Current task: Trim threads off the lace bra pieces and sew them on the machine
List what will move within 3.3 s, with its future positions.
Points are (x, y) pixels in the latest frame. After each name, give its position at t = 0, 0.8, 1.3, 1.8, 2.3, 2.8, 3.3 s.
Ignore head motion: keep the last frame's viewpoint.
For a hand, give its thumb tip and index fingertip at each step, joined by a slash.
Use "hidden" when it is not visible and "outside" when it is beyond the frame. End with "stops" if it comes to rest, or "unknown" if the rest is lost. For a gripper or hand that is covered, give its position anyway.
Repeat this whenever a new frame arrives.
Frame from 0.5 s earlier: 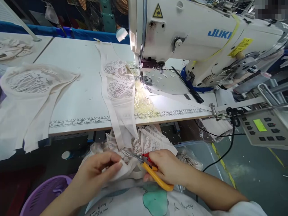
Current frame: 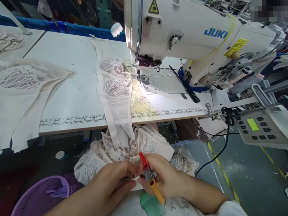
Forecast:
scissors with orange and red handles: (149, 176) (155, 158) (143, 158) (144, 167) (150, 169) (154, 174) (162, 164)
cream lace bra piece: (133, 181) (129, 169) (113, 171) (118, 176) (112, 175) (110, 184) (133, 172)
left hand: (129, 178)/(136, 177) (119, 163)/(117, 172) (94, 162)/(105, 154) unknown
right hand: (143, 181)/(145, 176) (150, 156)/(146, 150) (136, 165)/(139, 161) (137, 166)/(142, 167) (138, 171)/(145, 171) (140, 178)/(147, 177) (148, 173)/(155, 167)

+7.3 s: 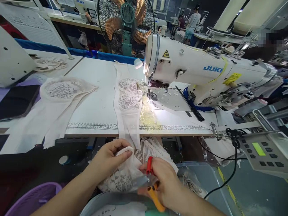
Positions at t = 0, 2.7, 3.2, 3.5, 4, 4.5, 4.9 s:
scissors with orange and red handles: (151, 182) (153, 148) (118, 171) (140, 165) (128, 151) (133, 139) (132, 138)
cream lace bra piece: (129, 97) (110, 152) (129, 151) (118, 189) (130, 174) (136, 171) (139, 169)
cream lace bra piece: hidden (131, 85) (132, 99) stops
right hand: (143, 186)/(145, 177) (150, 156)/(152, 152) (119, 195)/(126, 193) (148, 169)/(147, 168) (134, 161)/(139, 154) (138, 147)/(146, 142) (137, 145)/(145, 142)

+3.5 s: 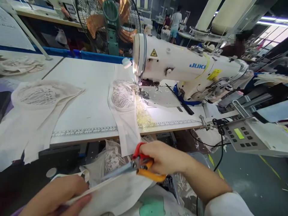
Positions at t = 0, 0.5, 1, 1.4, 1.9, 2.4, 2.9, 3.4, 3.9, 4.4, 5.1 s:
scissors with orange and red handles: (137, 165) (124, 153) (128, 141) (126, 139) (125, 142) (151, 157) (140, 167) (139, 166) (146, 158) (178, 151) (147, 168)
cream lace bra piece: (117, 193) (130, 174) (141, 168) (146, 165) (148, 166) (126, 165) (120, 169) (119, 172) (135, 168) (131, 169) (122, 176)
right hand: (146, 168)/(145, 166) (131, 162)/(135, 154) (134, 148)/(142, 142) (132, 146)/(141, 141) (134, 147)/(140, 143) (145, 175)/(152, 163) (133, 185)/(145, 174) (130, 180)/(142, 175) (138, 166)/(141, 159) (169, 150)/(172, 150) (143, 176)/(150, 170)

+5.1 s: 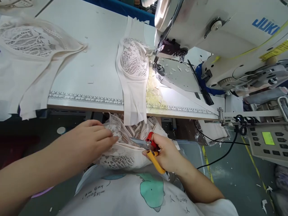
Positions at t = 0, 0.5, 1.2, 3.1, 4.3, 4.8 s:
scissors with orange and red handles: (150, 149) (162, 158) (157, 137) (156, 141) (155, 150) (219, 178)
cream lace bra piece: (124, 156) (123, 154) (127, 158) (128, 153) (125, 153) (109, 160)
left hand: (101, 140)/(113, 150) (113, 131)/(110, 137) (136, 134)/(132, 133) (138, 128)/(129, 134) (131, 130)/(125, 133) unknown
right hand: (144, 155)/(152, 152) (151, 161)/(157, 158) (136, 138)/(147, 136) (155, 160)/(155, 147) (142, 153)/(147, 145) (187, 192)/(191, 183)

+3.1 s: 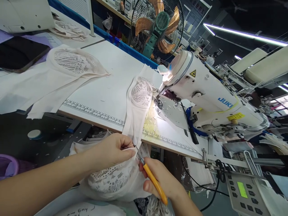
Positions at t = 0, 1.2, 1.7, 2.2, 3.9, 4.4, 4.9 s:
scissors with orange and red handles: (147, 170) (144, 181) outside (165, 147) (153, 169) (150, 161) (148, 154)
cream lace bra piece: (115, 179) (111, 179) (94, 183) (116, 165) (116, 165) (116, 165) hidden
cream lace bra piece: (140, 96) (140, 96) (140, 96) (140, 96) (109, 148) (110, 161) (110, 174)
cream lace bra piece: hidden hidden hidden hidden (141, 87) (141, 94) (140, 101)
left hand: (136, 152)/(126, 157) (129, 153)/(123, 155) unknown
right hand: (146, 189)/(144, 177) (131, 182)/(137, 173) outside (159, 146)/(165, 150) (140, 176)/(152, 172) unknown

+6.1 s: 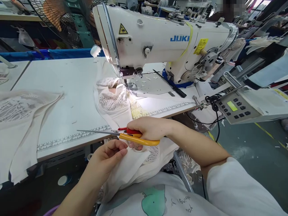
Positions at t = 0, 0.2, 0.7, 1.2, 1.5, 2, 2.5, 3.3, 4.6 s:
scissors with orange and red handles: (125, 136) (123, 138) (120, 144) (139, 167) (137, 168) (132, 167) (133, 168) (133, 152) (139, 162)
cream lace bra piece: (136, 162) (136, 164) (134, 167) (110, 182) (106, 184) (108, 180) (107, 182) (121, 177) (117, 176)
left hand: (128, 150)/(123, 153) (128, 150)/(123, 152) (128, 152)/(129, 151) (111, 156)/(109, 164) (105, 157)/(103, 167) (109, 158)/(105, 169) (109, 158)/(105, 170) (124, 159)/(124, 172) (114, 158)/(116, 163)
right hand: (134, 144)/(135, 140) (131, 145)/(135, 141) (130, 151)/(134, 142) (139, 190)/(144, 176) (136, 187)/(144, 177) (126, 185)/(139, 174) (126, 183)/(138, 172) (127, 168)/(128, 156) (141, 177)/(142, 163)

